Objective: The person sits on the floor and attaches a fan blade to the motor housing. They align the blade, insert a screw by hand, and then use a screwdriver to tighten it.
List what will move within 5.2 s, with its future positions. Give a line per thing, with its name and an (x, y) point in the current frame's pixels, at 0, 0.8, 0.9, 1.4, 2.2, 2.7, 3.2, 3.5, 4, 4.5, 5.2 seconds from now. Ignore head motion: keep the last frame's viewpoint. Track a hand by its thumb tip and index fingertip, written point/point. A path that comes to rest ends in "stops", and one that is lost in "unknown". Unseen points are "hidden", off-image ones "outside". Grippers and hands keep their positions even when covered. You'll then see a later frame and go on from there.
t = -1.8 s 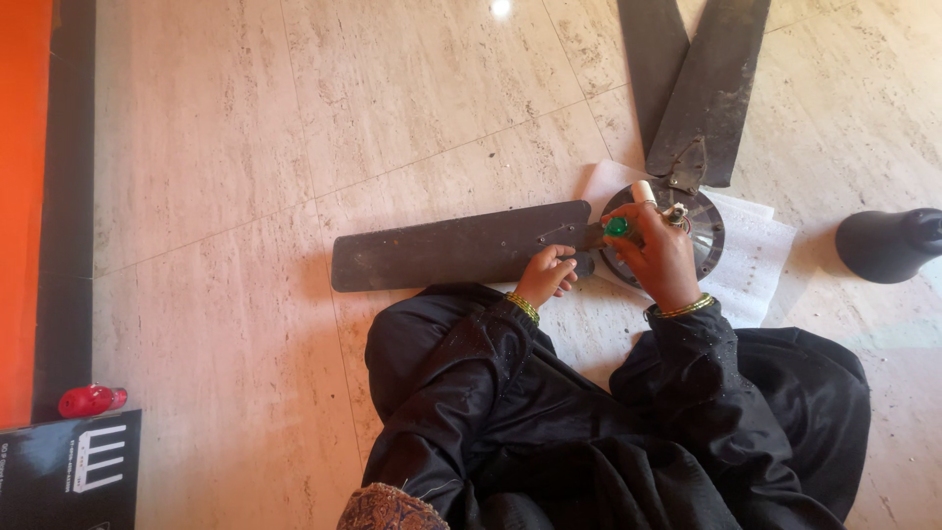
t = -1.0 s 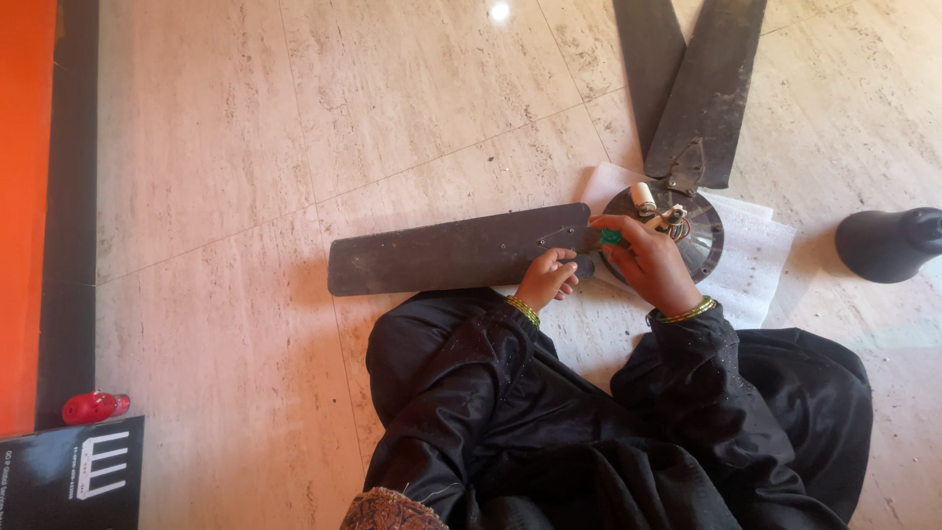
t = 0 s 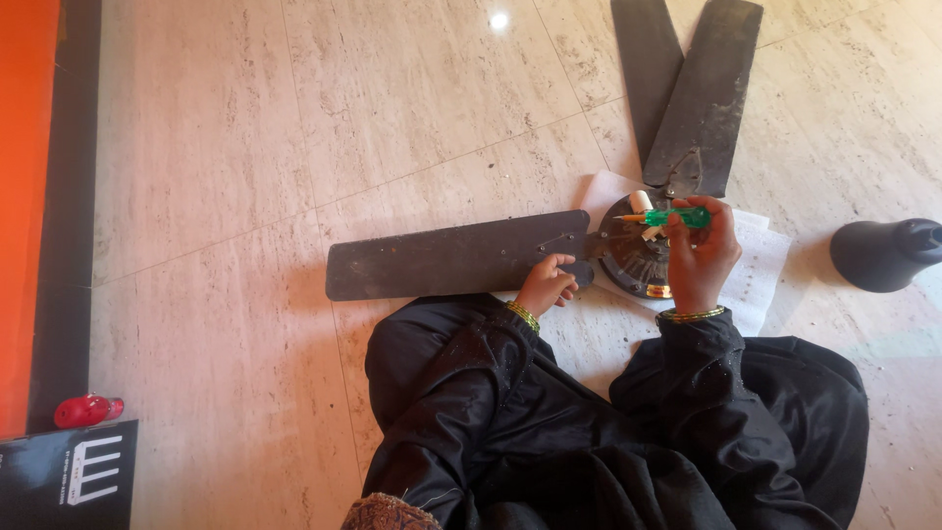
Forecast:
green-handled screwdriver: (662, 218) (660, 217) (661, 217) (656, 217) (652, 222) (645, 224) (634, 231) (634, 232) (630, 227) (643, 224) (645, 225)
right hand: (675, 213)/(689, 203) (666, 213)/(680, 201) (665, 212)/(679, 201) (663, 214)/(675, 202) (662, 219)/(670, 201) (658, 223)/(661, 204) (641, 232)/(641, 213) (642, 232)/(643, 213) (633, 229)/(631, 201) (639, 222)/(653, 199) (646, 224)/(659, 207)

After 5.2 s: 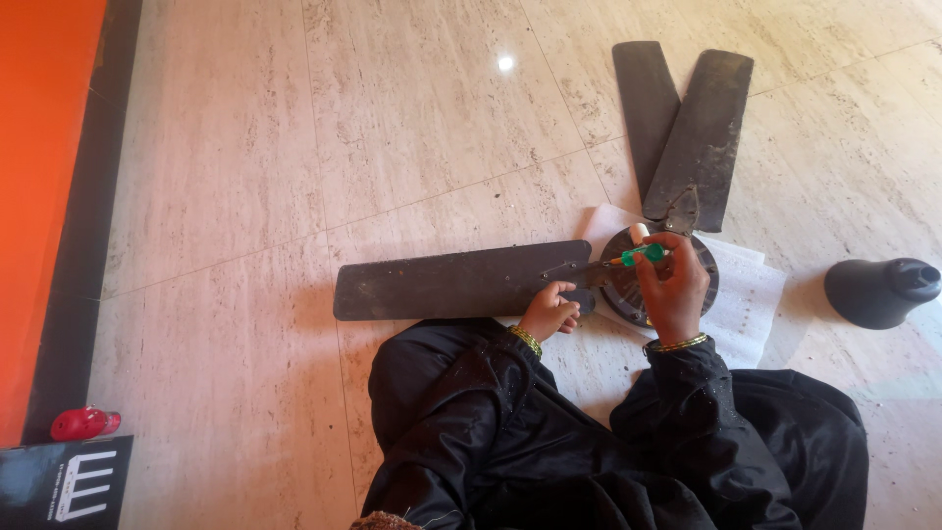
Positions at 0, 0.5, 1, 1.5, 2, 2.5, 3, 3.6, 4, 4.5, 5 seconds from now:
green-handled screwdriver: (637, 256) (631, 257) (632, 255) (629, 254) (629, 255) (630, 256) (613, 260) (621, 257) (618, 252) (620, 252) (632, 257)
left hand: (576, 305)/(573, 289) (573, 306)/(570, 288) (569, 306)/(577, 298) (573, 303)/(575, 291) (573, 306)/(581, 300) (580, 302)/(582, 321) (581, 299)/(583, 314) (581, 306)/(580, 308) (565, 289)/(557, 279) stops
right hand: (638, 255)/(650, 240) (633, 256)/(650, 239) (634, 257)/(649, 240) (633, 259)/(639, 233) (631, 257)/(640, 235) (627, 257)/(644, 239) (611, 271)/(618, 247) (612, 264)/(623, 243) (625, 259)/(622, 231) (632, 258)/(635, 225) (630, 252)/(651, 233)

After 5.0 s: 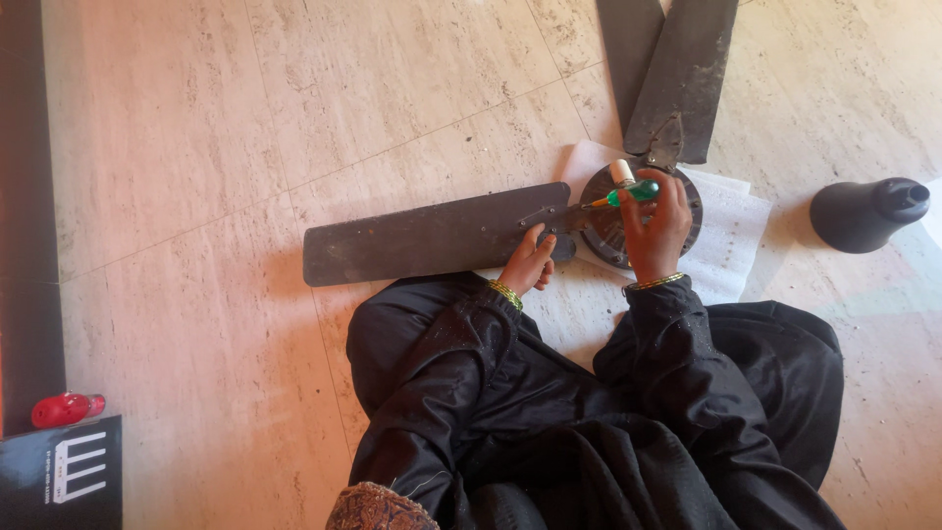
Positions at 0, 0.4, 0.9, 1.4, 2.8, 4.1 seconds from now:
left hand: (553, 236)/(543, 226) (556, 238)/(546, 227) (557, 242)/(546, 226) (559, 247)/(547, 229) (546, 267)/(550, 234) (552, 287)/(566, 264)
right hand: (623, 190)/(645, 168) (633, 195)/(640, 162) (619, 194)/(641, 176) (607, 202)/(626, 180) (628, 198)/(629, 169) (624, 198)/(632, 175)

